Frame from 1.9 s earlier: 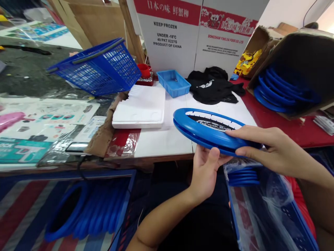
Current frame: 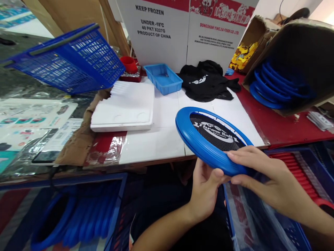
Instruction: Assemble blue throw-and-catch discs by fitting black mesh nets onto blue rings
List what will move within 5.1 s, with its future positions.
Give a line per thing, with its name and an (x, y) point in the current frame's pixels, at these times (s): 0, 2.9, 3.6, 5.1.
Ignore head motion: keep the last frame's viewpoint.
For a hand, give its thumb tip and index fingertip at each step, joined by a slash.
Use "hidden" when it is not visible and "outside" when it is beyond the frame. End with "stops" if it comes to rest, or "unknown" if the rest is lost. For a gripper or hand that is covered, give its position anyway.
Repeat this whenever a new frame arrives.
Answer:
blue Throw Ball disc with black mesh: (215, 139) (194, 143) (195, 141) (200, 125)
left hand: (218, 166)/(217, 156) (186, 164)/(185, 164) (185, 159)/(185, 161) (148, 138)/(146, 116)

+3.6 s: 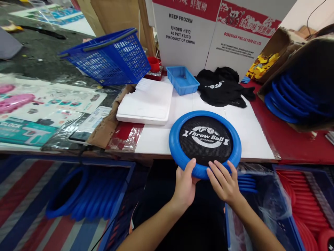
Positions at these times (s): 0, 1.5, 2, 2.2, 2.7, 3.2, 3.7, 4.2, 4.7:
blue Throw Ball disc with black mesh: (205, 143) (222, 129) (222, 143) (221, 142) (228, 145) (234, 145) (216, 146) (242, 145) (224, 144)
left hand: (196, 158)/(194, 160) (170, 132)/(169, 112) (176, 144)/(179, 123) (176, 144)/(182, 124) (205, 154)/(224, 126) (198, 152)/(214, 138) (167, 134)/(174, 122) (244, 160)/(259, 142) (174, 139)/(185, 116)
right hand: (213, 177)/(206, 171) (251, 148)/(268, 109) (256, 161)/(254, 138) (256, 161)/(254, 142) (246, 162)/(244, 139) (255, 161)/(255, 140) (262, 164)/(264, 148) (251, 156)/(249, 142) (251, 157)/(260, 131)

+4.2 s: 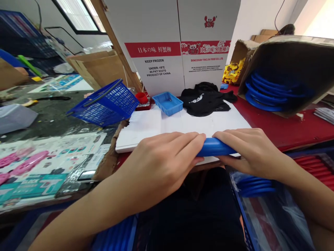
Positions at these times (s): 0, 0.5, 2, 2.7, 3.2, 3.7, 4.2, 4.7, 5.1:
blue Throw Ball disc with black mesh: (204, 146) (198, 149) (198, 149) (203, 150) (204, 151) (207, 144) (203, 137) (208, 142) (204, 142)
left hand: (201, 158)/(209, 141) (159, 156)/(161, 136) (180, 164)/(189, 141) (197, 164)/(206, 148) (166, 156)/(175, 139) (182, 152)/(195, 137) (187, 149)/(194, 128) (183, 153)/(181, 127) (179, 145)/(182, 129)
right hand: (218, 153)/(213, 142) (226, 154)/(220, 131) (219, 159)/(212, 142) (218, 163)/(211, 149) (232, 163)/(228, 142) (225, 155)/(222, 137) (220, 146)/(216, 133) (232, 152)/(228, 140) (229, 150)/(229, 134)

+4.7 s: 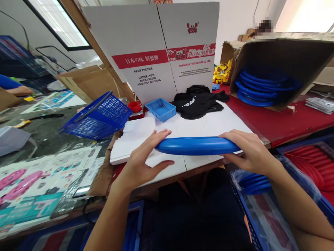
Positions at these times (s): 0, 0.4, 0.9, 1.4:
blue Throw Ball disc with black mesh: (197, 145) (193, 146) (201, 138) (202, 140)
left hand: (175, 159)/(169, 133) (170, 151)/(170, 135) (177, 153)/(187, 139) (179, 153)/(186, 138)
right hand: (222, 153)/(217, 141) (219, 151)/(216, 135) (216, 150)/(212, 133) (220, 150)/(213, 137)

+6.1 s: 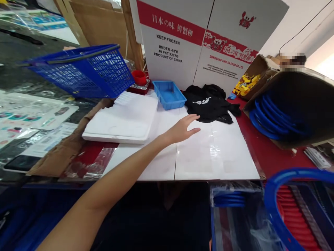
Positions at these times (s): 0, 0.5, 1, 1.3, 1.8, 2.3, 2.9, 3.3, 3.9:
blue plastic ring: hidden (189, 169) (203, 170) (187, 169) (186, 154) (189, 148) (196, 141) stops
black Throw Ball mesh net: hidden hidden hidden hidden (223, 115) (224, 118) (197, 131) (194, 130) (200, 132)
left hand: (200, 130)/(202, 118) (187, 136)/(192, 121) (187, 130)/(192, 118) (185, 136)/(188, 129) (180, 127)/(180, 119) (176, 126)/(175, 118) (195, 122)/(195, 125) (191, 117)/(197, 124) (196, 128)/(191, 117)

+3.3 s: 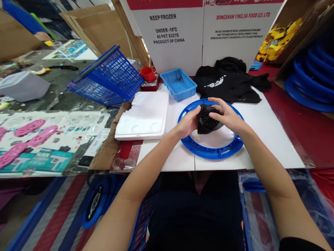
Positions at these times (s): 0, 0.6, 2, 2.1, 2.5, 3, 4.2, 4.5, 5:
blue plastic ring: (211, 129) (211, 129) (211, 129) (211, 129) (211, 129) (212, 137) (203, 143) (205, 143) (209, 148)
black Throw Ball mesh net: (208, 119) (215, 119) (223, 125) (219, 126) (180, 147) (192, 152) (212, 139) (208, 139) (209, 139)
left hand: (201, 104)/(210, 111) (209, 116)/(203, 104) (201, 110)/(203, 111) (197, 113)/(200, 114) (208, 135)/(206, 135) (209, 136)/(210, 139) (210, 144)/(215, 139) (210, 149)/(210, 130) (213, 151)/(215, 127)
right hand: (210, 114)/(208, 100) (217, 104)/(220, 110) (239, 102)/(243, 95) unknown

